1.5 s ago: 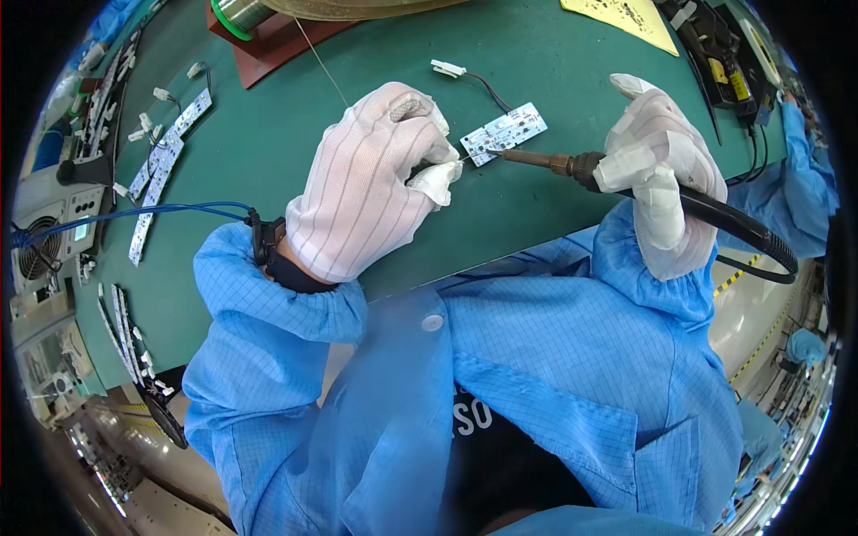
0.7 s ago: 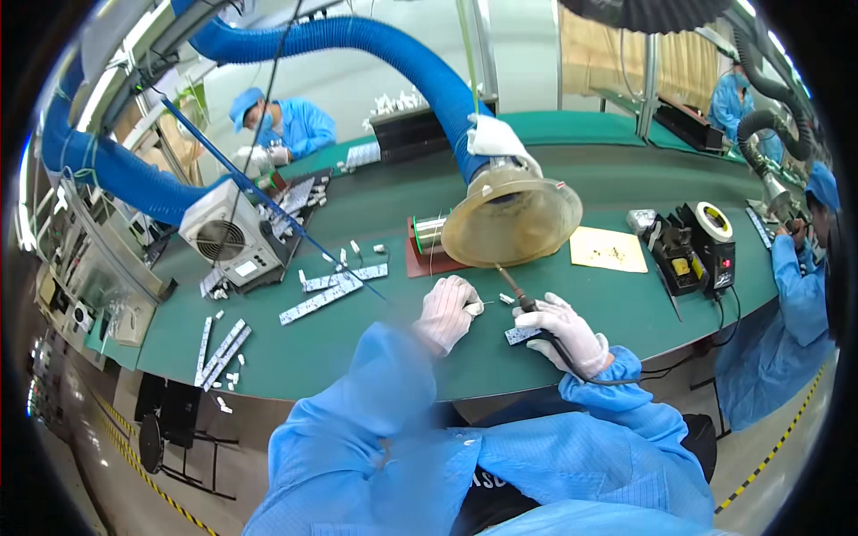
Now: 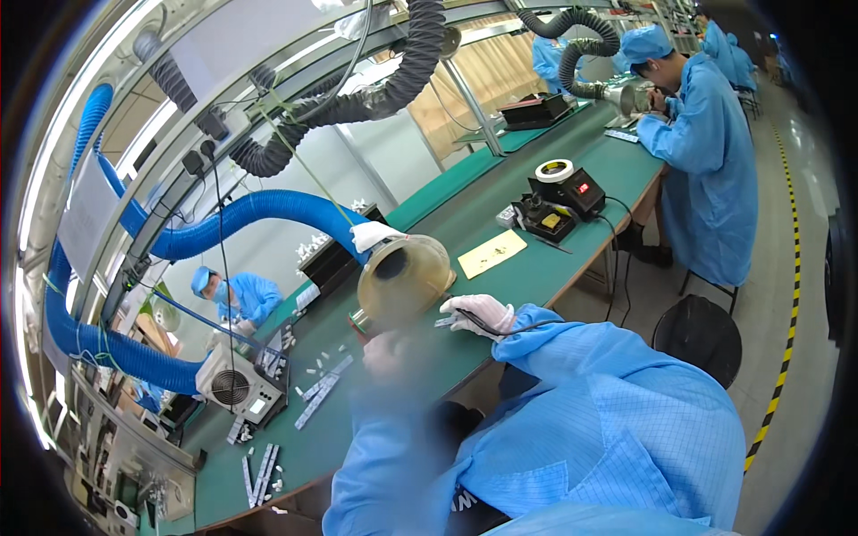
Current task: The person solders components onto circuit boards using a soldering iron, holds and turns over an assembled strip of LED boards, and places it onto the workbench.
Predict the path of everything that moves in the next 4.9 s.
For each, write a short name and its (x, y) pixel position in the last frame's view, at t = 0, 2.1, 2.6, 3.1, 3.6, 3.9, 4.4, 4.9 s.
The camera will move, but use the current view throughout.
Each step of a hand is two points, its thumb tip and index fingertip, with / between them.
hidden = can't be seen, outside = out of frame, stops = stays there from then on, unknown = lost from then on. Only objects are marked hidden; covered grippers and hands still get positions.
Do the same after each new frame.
black-handled soldering iron: (472, 318) (458, 297) (458, 315) (448, 305) (448, 303) (459, 295) (439, 275) (433, 290)
small white LED circuit board with wired connector: (445, 320) (452, 320) (448, 319) (444, 319) (444, 320) (454, 315) (431, 307) (429, 325)
right hand: (457, 325)/(448, 310) (455, 324)/(448, 301) (453, 328)/(446, 316) (448, 324)/(438, 313) (442, 326)/(437, 307) (459, 324)/(456, 297) (434, 312)/(434, 285) (433, 324)/(430, 297)

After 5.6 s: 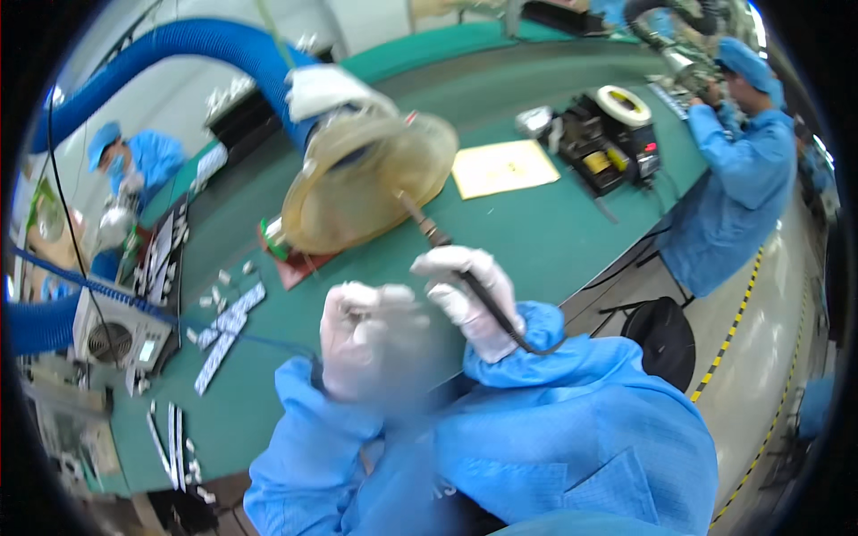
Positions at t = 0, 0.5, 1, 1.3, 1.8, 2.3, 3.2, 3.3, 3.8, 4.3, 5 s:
black-handled soldering iron: (457, 263) (458, 279) (465, 266) (442, 271) (453, 275) (469, 268) (465, 291) (471, 283) (468, 266) (457, 267) (494, 231)
small white LED circuit board with wired connector: hidden hidden hidden hidden (329, 308) (348, 301) (369, 320) (368, 319) (368, 318) (370, 312) (361, 300)
left hand: (382, 317)/(376, 298) (384, 309)/(384, 292) (397, 338)/(388, 315) (373, 325)/(364, 303) (353, 306)/(346, 287) (371, 301)/(350, 277) (379, 319)/(373, 289) (377, 320)/(374, 291) (375, 318)/(371, 290) (381, 314)/(370, 287) (364, 303)/(362, 281)
right hand: (435, 295)/(437, 265) (438, 294)/(435, 276) (460, 289)/(455, 265) (456, 302)/(442, 269) (476, 288)/(461, 267) (524, 272)/(486, 257) (524, 263)/(482, 289) (541, 244)/(491, 277) (532, 215)/(484, 253) (516, 211)/(475, 253) (549, 178)/(513, 210)

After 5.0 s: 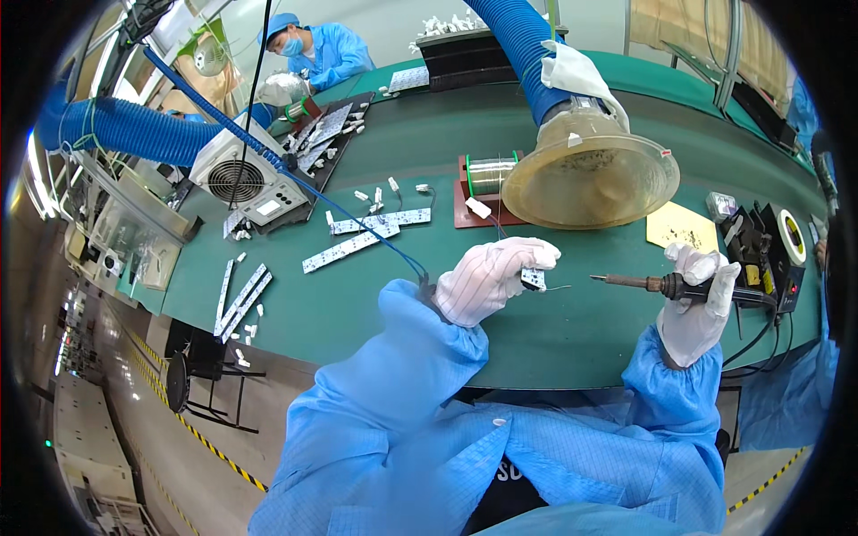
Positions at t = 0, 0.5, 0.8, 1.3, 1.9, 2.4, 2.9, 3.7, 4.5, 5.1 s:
black-handled soldering iron: (674, 285) (660, 279) (646, 289) (647, 296) (636, 303) (636, 307) (636, 306) (612, 259) (658, 298) (649, 307)
small white LED circuit board with wired connector: (532, 277) (532, 273) (529, 281) (530, 287) (535, 298) (536, 301) (536, 301) (536, 284) (534, 284) (540, 317)
left hand: (532, 281)/(545, 262) (532, 275)/(546, 257) (532, 279)/(545, 263) (537, 290)/(545, 268) (526, 279)/(554, 278) (529, 283)/(556, 281) (531, 284)/(554, 282) (549, 302)/(556, 280) (541, 302)/(551, 279) (547, 322)/(563, 307)
right hand: (734, 268)/(696, 277) (714, 261)/(679, 266) (706, 269)/(663, 277) (717, 281)/(663, 279) (699, 289)/(653, 300) (698, 292)/(667, 291) (682, 294)/(668, 275) (643, 304)/(615, 258) (734, 333)/(670, 269) (730, 292)/(665, 289)

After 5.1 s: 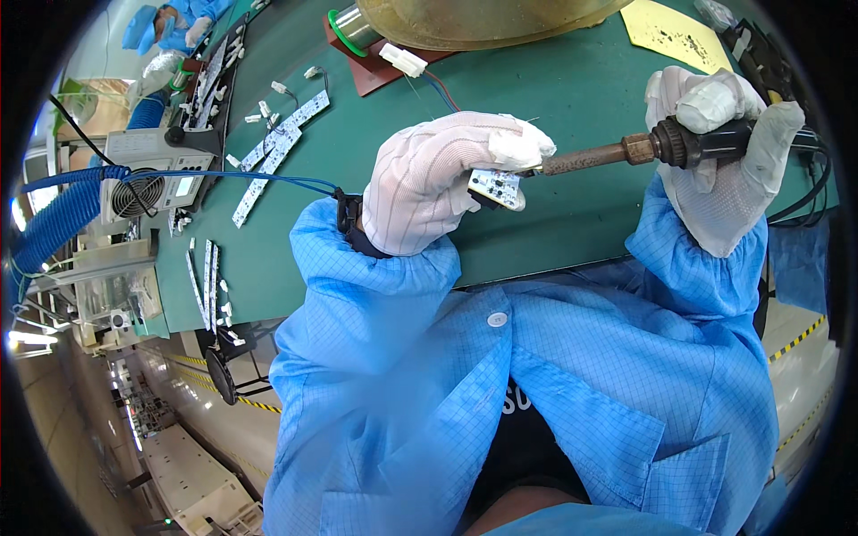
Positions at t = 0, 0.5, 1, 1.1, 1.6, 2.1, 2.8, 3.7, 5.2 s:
black-handled soldering iron: (676, 142) (666, 151) (680, 142) (710, 130) (561, 58) (538, 64) (637, 57) (613, 58) (534, 84)
small white LED circuit board with wired connector: (495, 185) (493, 183) (473, 167) (444, 148) (443, 153) (458, 189) (512, 134) (507, 131) (464, 137)
left hand: (510, 188)/(528, 160) (509, 188)/(527, 157) (504, 173)/(512, 145) (479, 176)/(491, 129) (424, 215)/(478, 137) (475, 242)/(499, 164) (508, 194)/(466, 97) (505, 182)/(463, 105) (484, 163)/(477, 124)
right hand: (799, 135)/(696, 111) (790, 140)/(677, 111) (800, 168)/(690, 111) (805, 178)/(704, 98) (530, 192)/(534, 76) (525, 199)/(544, 62) (547, 162)/(588, 90) (547, 159)/(581, 84) (523, 157)/(539, 89)

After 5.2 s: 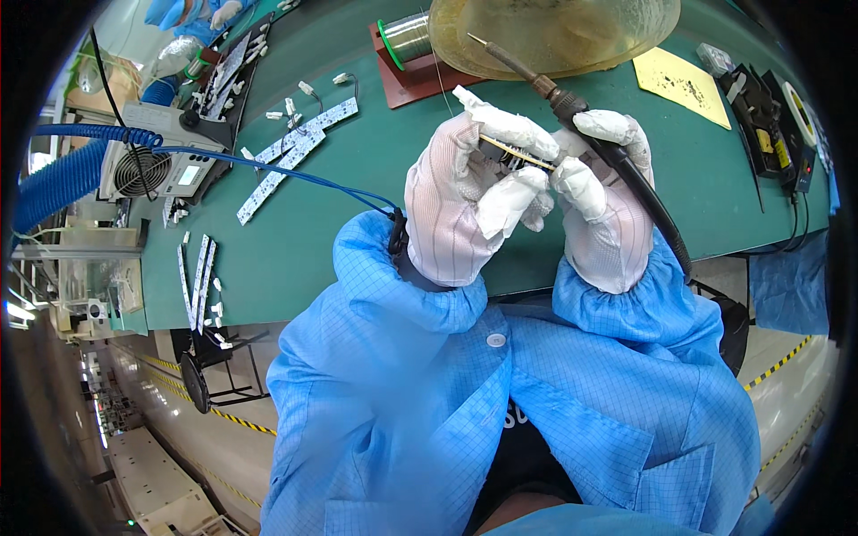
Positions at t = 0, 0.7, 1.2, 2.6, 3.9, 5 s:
black-handled soldering iron: (576, 115) (728, 159) (678, 250) (697, 227) (638, 121) (650, 130)
small white LED circuit board with wired connector: (516, 151) (506, 181) (513, 191) (511, 194) (557, 181) (600, 180)
left hand: (535, 175)/(534, 141) (538, 232)/(524, 125) (535, 192)/(535, 167) (534, 245)/(523, 174) (564, 227)/(538, 136) (514, 164)/(505, 87)
right hand: (563, 175)/(579, 121) (757, 290)/(734, 160) (738, 318)/(697, 272) (745, 293)/(708, 248) (579, 211)/(626, 120) (615, 194)/(637, 131)

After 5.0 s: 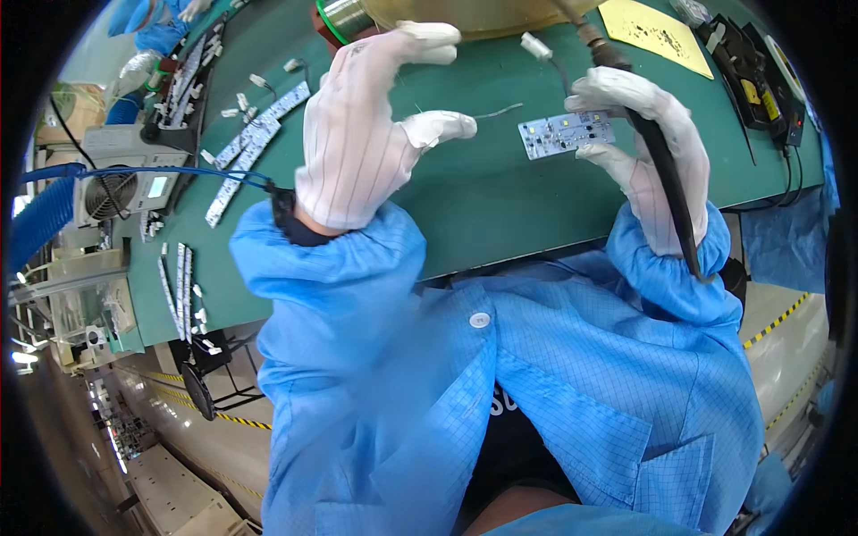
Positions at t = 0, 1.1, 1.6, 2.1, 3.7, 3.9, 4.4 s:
black-handled soldering iron: (617, 71) (732, 124) (645, 142) (637, 138) (646, 147) stops
thin silver solder wire: (420, 110) (453, 127) (463, 147) (469, 149) stops
left hand: (465, 126)/(443, 44) (491, 132)/(487, 124) (489, 153)/(476, 138) (487, 154)/(474, 143) (500, 167)/(494, 158) stops
right hand: (585, 146)/(600, 73) (760, 133)/(733, 96) (711, 119)/(660, 109) (695, 109)/(655, 98) (702, 93)/(668, 118) (700, 97)/(664, 121) (702, 99)/(661, 115)

